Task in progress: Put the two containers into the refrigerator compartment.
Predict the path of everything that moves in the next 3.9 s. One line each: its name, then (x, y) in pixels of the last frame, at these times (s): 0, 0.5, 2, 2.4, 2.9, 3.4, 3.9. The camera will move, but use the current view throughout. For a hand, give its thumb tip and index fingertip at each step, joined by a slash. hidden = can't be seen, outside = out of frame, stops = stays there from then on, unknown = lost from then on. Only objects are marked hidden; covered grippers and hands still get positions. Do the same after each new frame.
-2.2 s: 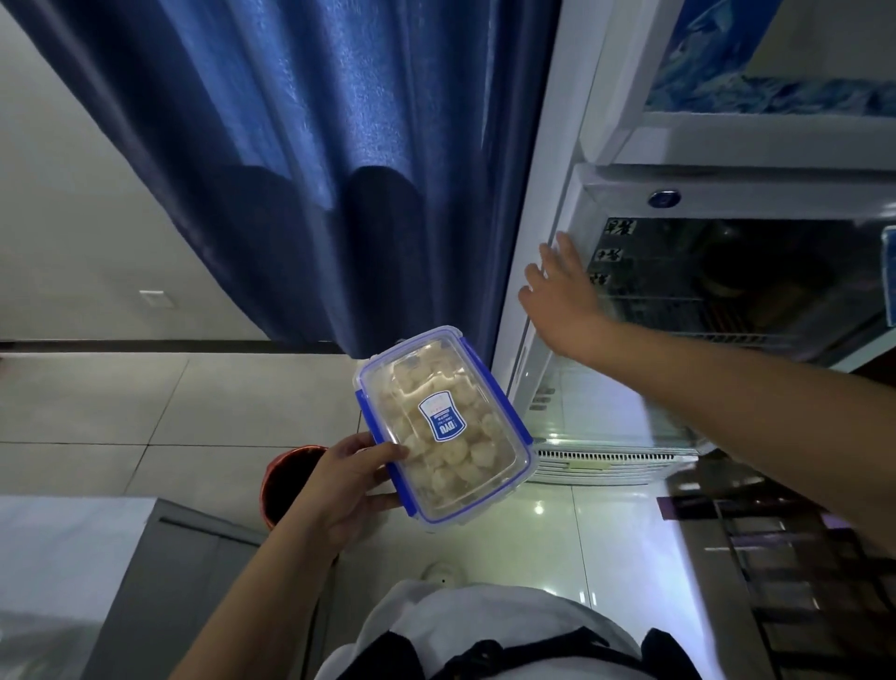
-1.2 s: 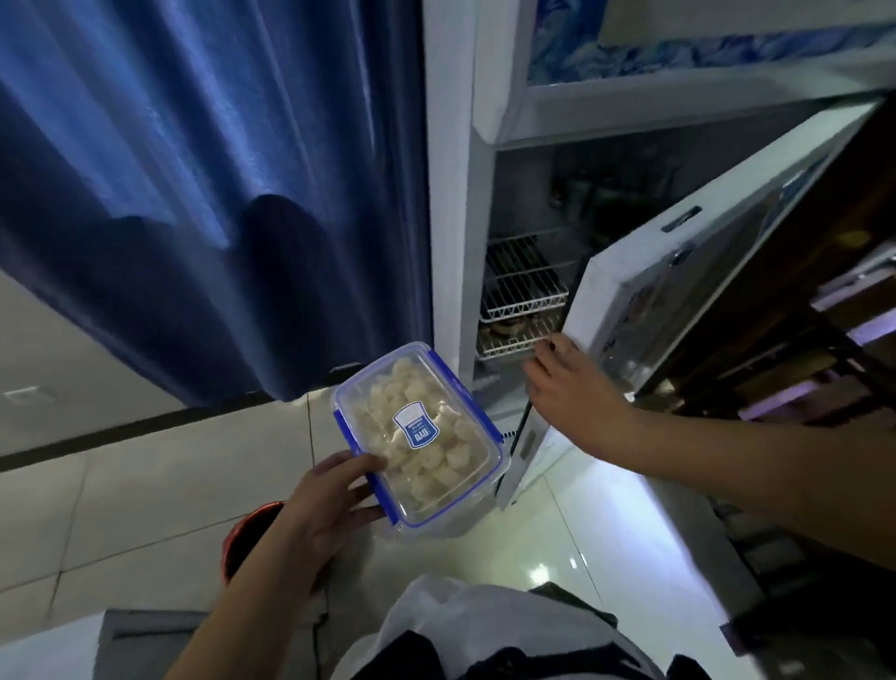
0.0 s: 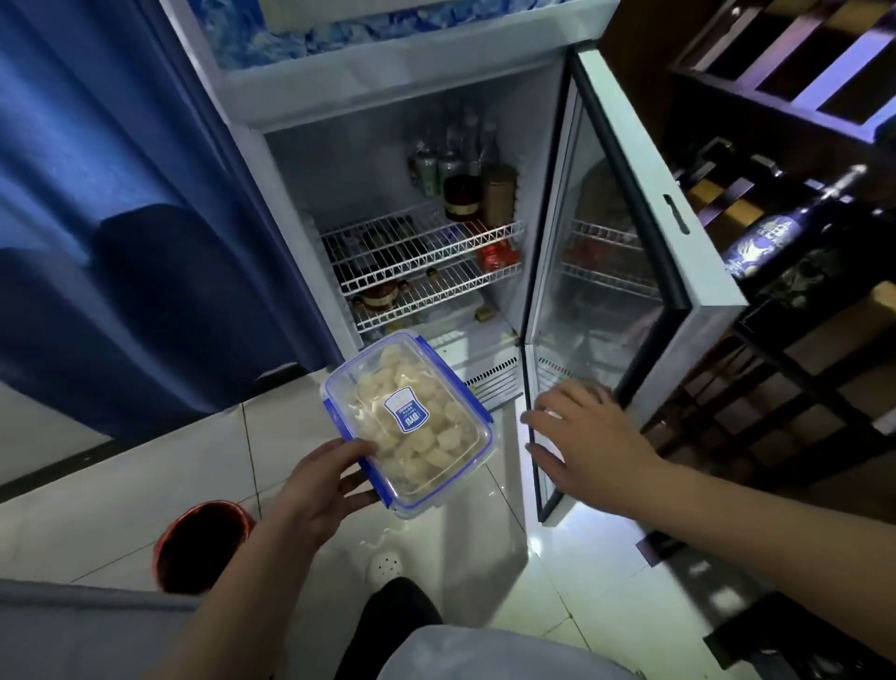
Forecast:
clear blue-clip container of pale food chunks: (407, 419) (420, 349) (417, 213) stops
glass refrigerator door: (609, 287) (573, 281) stops
left hand: (376, 450)/(376, 440) (386, 366)/(386, 357) (404, 230)/(396, 217) (403, 231)/(392, 222) (415, 232)/(394, 228) (354, 390)/(313, 388) outside
right hand: (529, 447)/(526, 423) (469, 351)/(460, 327) (447, 224)/(438, 212) (447, 224)/(446, 215) (443, 237)/(447, 225) (379, 361)/(358, 343) (211, 605)/(178, 574)

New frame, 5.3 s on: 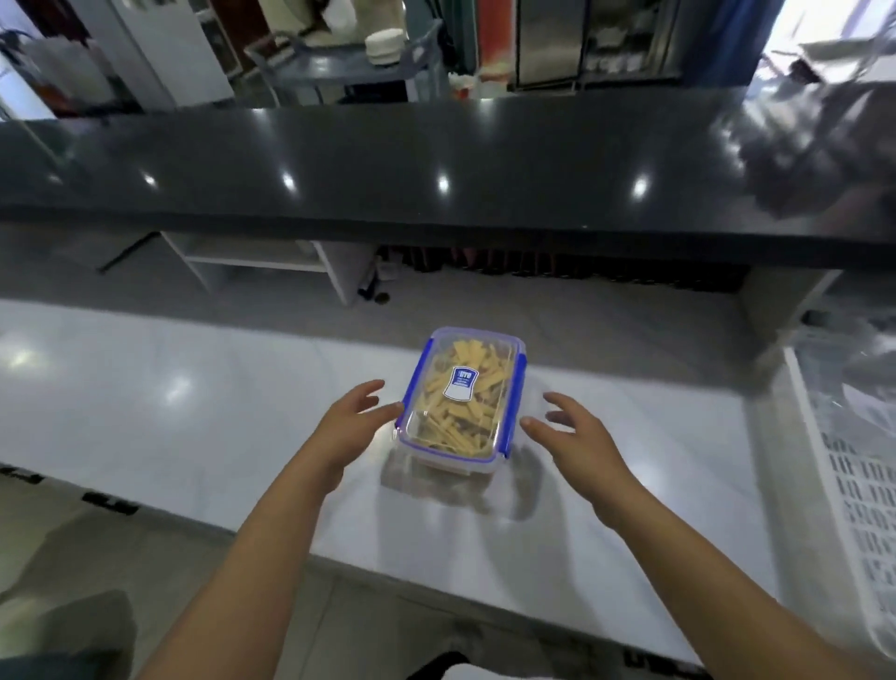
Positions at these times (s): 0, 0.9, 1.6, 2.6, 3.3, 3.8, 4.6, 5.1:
clear blue-clip container of yellow sticks: (462, 395) (581, 464) hidden hidden hidden hidden hidden hidden
left hand: (404, 405)/(388, 382) (510, 425)/(538, 403) unknown
right hand: (521, 416)/(541, 390) (629, 539)/(653, 511) unknown

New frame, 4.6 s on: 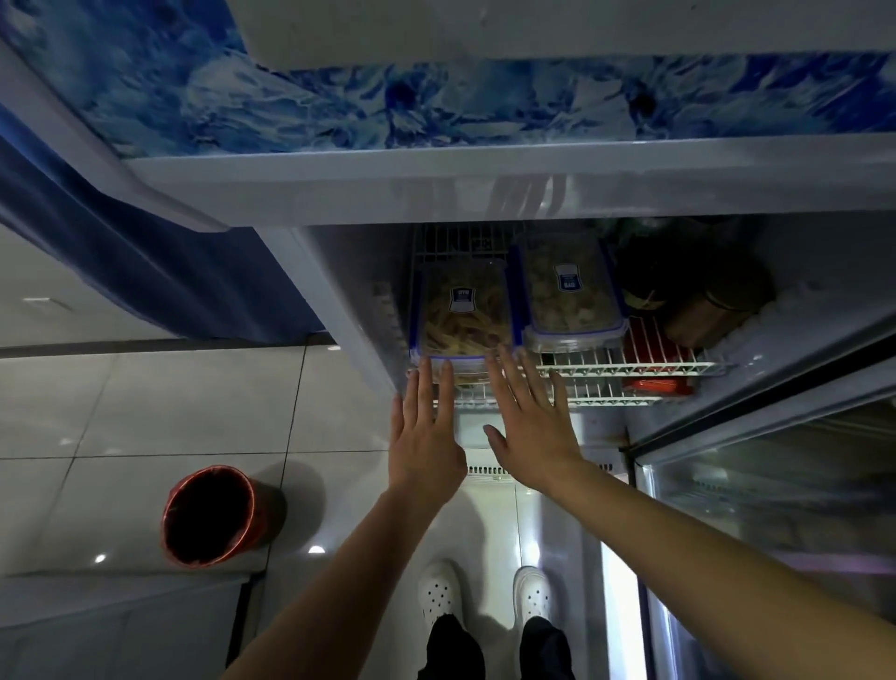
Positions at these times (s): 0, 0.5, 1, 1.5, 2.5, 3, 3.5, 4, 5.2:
clear blue-clip container of yellow sticks: (462, 310) (461, 291) (458, 292) (458, 292) (458, 292) (458, 292) (458, 292) hidden hidden
glass refrigerator door: (791, 519) (791, 519) (791, 519) (791, 519) (890, 637) outside (716, 666) (587, 487) (626, 659)
left hand: (452, 436)/(441, 363) (461, 401)/(446, 333) (456, 403)/(438, 334) (457, 542)/(455, 447) unknown
right hand: (486, 426)/(497, 356) (473, 396)/(489, 331) (481, 407)/(492, 337) (550, 565)/(603, 485) unknown

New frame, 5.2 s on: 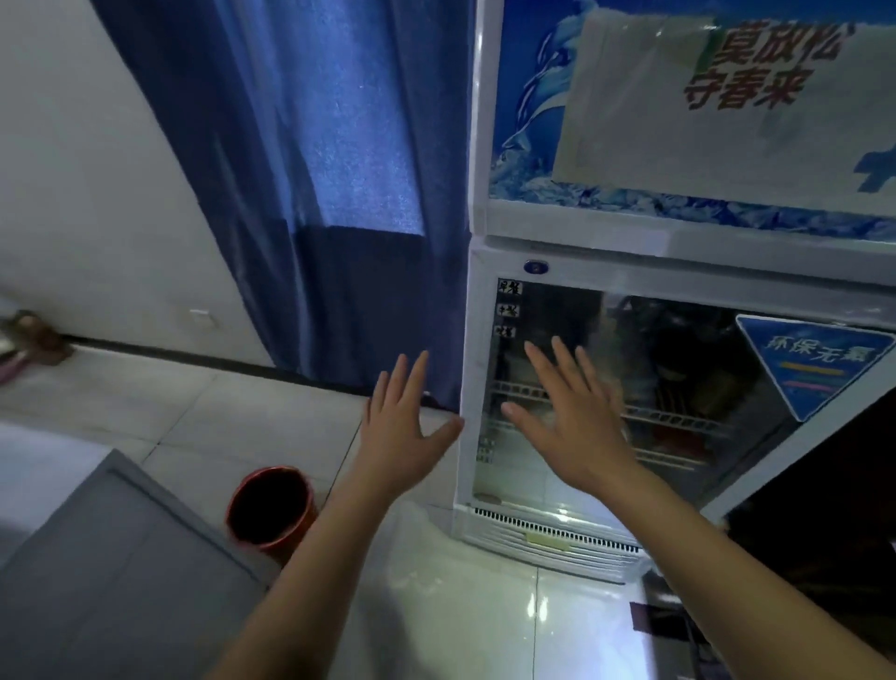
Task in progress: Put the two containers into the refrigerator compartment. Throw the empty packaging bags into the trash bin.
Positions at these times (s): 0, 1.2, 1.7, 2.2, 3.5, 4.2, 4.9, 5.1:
clear plastic packaging bag: hidden outside outside outside outside outside (9, 460) (178, 424)
crumpled clear plastic bag with white label: hidden outside outside outside outside outside (73, 462) (203, 430)
left hand: (462, 411)/(422, 346) outside outside outside outside outside (7, 500)/outside (140, 449)/(171, 433)
right hand: (506, 399)/(532, 339) outside outside outside outside outside (103, 435)/(57, 440) (182, 358)/(170, 339)

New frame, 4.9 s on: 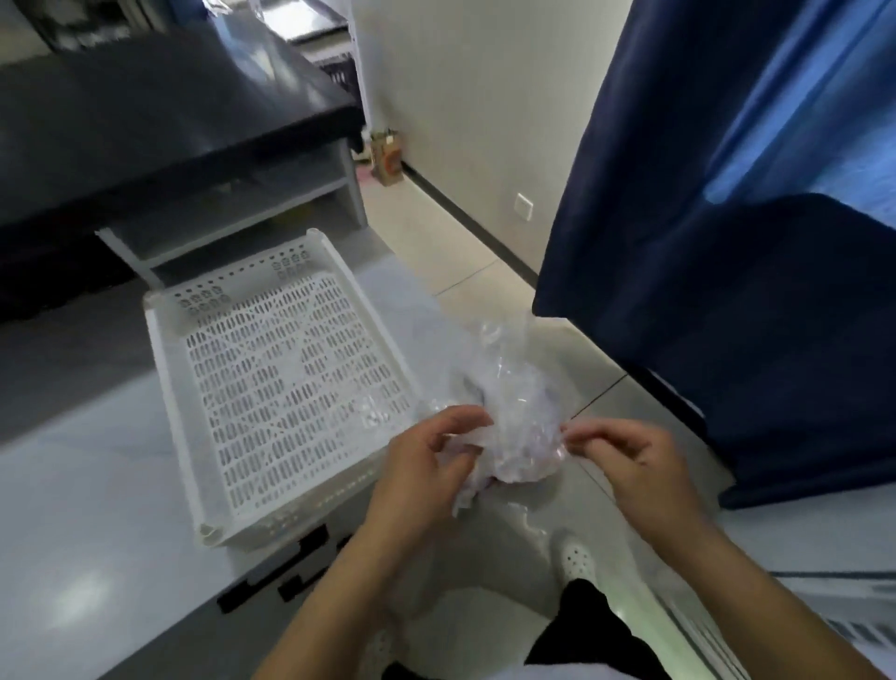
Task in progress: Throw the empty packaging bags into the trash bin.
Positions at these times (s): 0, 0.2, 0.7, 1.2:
clear plastic packaging bag: (504, 414) (624, 434) (699, 430) (643, 430)
crumpled clear plastic bag with white label: (519, 418) (610, 428) (675, 448) (634, 452)
left hand: (479, 446)/(506, 421) (579, 442)/(614, 443) (666, 392)/(697, 386) (649, 426)/(639, 409)
right hand: (593, 438)/(568, 433) (704, 380)/(696, 342) (703, 422)/(675, 380) (647, 430)/(636, 419)

